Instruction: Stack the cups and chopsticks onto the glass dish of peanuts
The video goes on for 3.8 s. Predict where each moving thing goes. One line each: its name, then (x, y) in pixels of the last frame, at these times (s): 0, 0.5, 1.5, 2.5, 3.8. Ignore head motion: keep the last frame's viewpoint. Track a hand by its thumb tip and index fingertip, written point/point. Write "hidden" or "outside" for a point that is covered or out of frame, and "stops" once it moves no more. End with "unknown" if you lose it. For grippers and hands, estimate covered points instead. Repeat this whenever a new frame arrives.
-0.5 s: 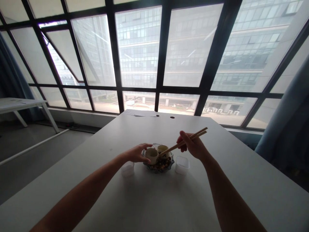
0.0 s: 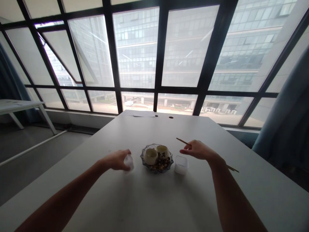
wooden chopsticks: (207, 154) (204, 163) (202, 161) (164, 137) (177, 160)
cream ceramic cup: (151, 157) (151, 157) (151, 157) (151, 157) (158, 163)
clear plastic cup: (128, 162) (150, 139) (155, 145) hidden (153, 146)
clear square plastic cup: (181, 165) (179, 160) (178, 158) (155, 140) (153, 142)
left hand: (131, 167)/(131, 153) (158, 142)/(152, 134) (160, 151)/(158, 142) unknown
right hand: (179, 151)/(186, 153) (179, 167)/(180, 160) (179, 162)/(179, 154) (156, 144)/(159, 140) (163, 158)/(163, 158)

